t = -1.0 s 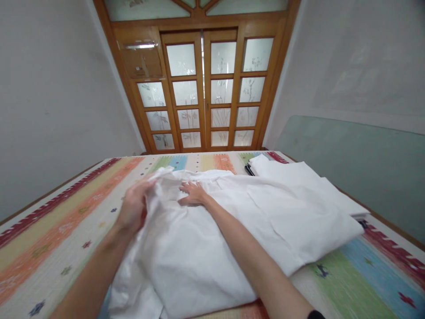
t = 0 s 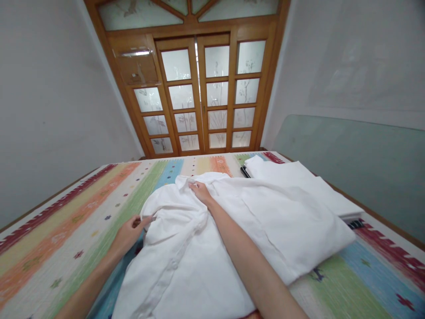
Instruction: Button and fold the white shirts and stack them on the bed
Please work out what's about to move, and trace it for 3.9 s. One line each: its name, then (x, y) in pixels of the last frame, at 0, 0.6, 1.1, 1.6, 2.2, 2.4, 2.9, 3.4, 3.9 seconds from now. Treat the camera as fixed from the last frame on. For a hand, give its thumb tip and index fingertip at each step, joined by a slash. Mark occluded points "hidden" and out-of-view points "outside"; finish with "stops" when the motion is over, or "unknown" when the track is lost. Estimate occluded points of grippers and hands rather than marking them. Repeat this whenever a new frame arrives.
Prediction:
white long-sleeved button-up shirt: (212, 235) (210, 237) (210, 237) (208, 237) (208, 239) (209, 238) (205, 231) (209, 232) (216, 224)
left hand: (151, 217)/(146, 221) (133, 205)/(132, 202) (114, 213)/(106, 218) unknown
right hand: (189, 185)/(188, 188) (193, 181)/(193, 188) (190, 186)/(189, 193) (183, 194)/(186, 195) (185, 197)/(185, 191) (187, 195)/(188, 189) (192, 187)/(195, 182) (203, 207)/(204, 202) (240, 302)/(218, 262)

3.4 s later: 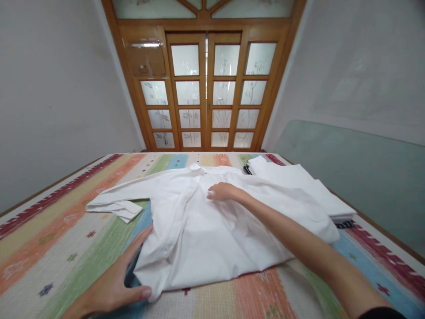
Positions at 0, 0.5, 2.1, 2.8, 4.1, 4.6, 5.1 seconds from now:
white long-sleeved button-up shirt: (214, 222) (223, 213) (209, 230) (212, 230) (207, 231) (206, 225) (203, 221)
left hand: (148, 285)/(149, 230) (156, 230)/(164, 199) unknown
right hand: (208, 199)/(208, 195) (240, 282)/(222, 248) (263, 259)/(254, 258) (265, 258)/(257, 263) outside unknown

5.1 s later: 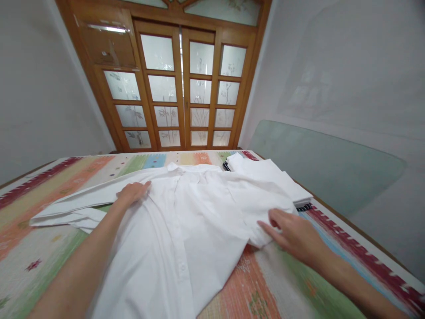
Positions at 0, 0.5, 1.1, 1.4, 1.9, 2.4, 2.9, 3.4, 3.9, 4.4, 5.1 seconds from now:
white long-sleeved button-up shirt: (185, 223) (185, 226) (176, 231) stops
left hand: (151, 183)/(143, 188) (152, 190)/(149, 188) (192, 188)/(190, 184) (190, 197)/(186, 186) (193, 197)/(192, 198) (190, 196)/(190, 192) (193, 192)/(190, 186) (186, 193)/(183, 177) (172, 197)/(178, 187) (173, 198)/(179, 187) (180, 197)/(182, 191)
right hand: (262, 224)/(273, 230) (276, 202)/(282, 206) (189, 310)/(173, 300) (191, 267)/(192, 267) (223, 210)/(225, 211) (221, 185)/(226, 191) (214, 174)/(220, 179) (206, 203)/(209, 188) (243, 171)/(242, 168) (243, 166)/(248, 176) (273, 183)/(261, 170)

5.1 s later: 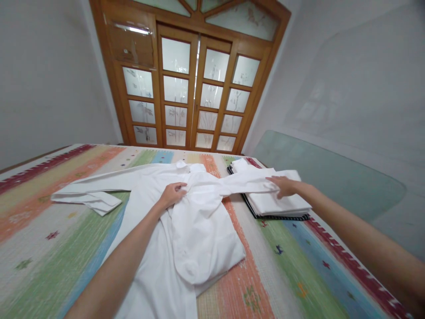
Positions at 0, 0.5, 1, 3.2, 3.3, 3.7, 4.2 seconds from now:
white long-sleeved button-up shirt: (179, 225) (178, 226) (180, 229) (187, 247) (188, 247) (190, 245) (189, 235)
left hand: (185, 193)/(188, 187) (180, 183)/(183, 181) (149, 250)/(155, 233) unknown
right hand: (275, 190)/(264, 177) (224, 240)/(214, 236) (232, 248)/(234, 251) outside/(240, 275) outside/(241, 282) (239, 309)/(240, 309) (226, 309)/(225, 290)

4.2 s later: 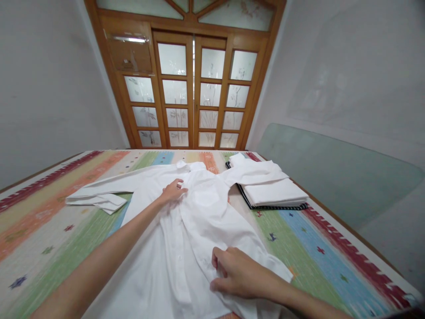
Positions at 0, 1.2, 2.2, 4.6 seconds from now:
white long-sleeved button-up shirt: (186, 226) (185, 222) (187, 212) (182, 225)
left hand: (186, 190)/(183, 184) (186, 178)/(188, 166) (186, 171)/(186, 162) (134, 191)/(137, 185)
right hand: (217, 288)/(217, 272) outside/(194, 316) (279, 249)/(268, 244) (228, 183)/(229, 185)

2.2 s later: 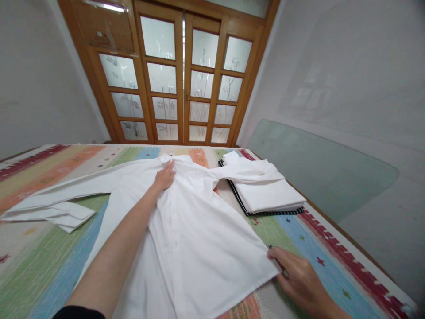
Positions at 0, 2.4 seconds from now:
white long-sleeved button-up shirt: (174, 223) (168, 237)
left hand: (173, 172)/(174, 161) (107, 199)/(110, 191)
right hand: (280, 266)/(267, 261) (221, 186)/(222, 188)

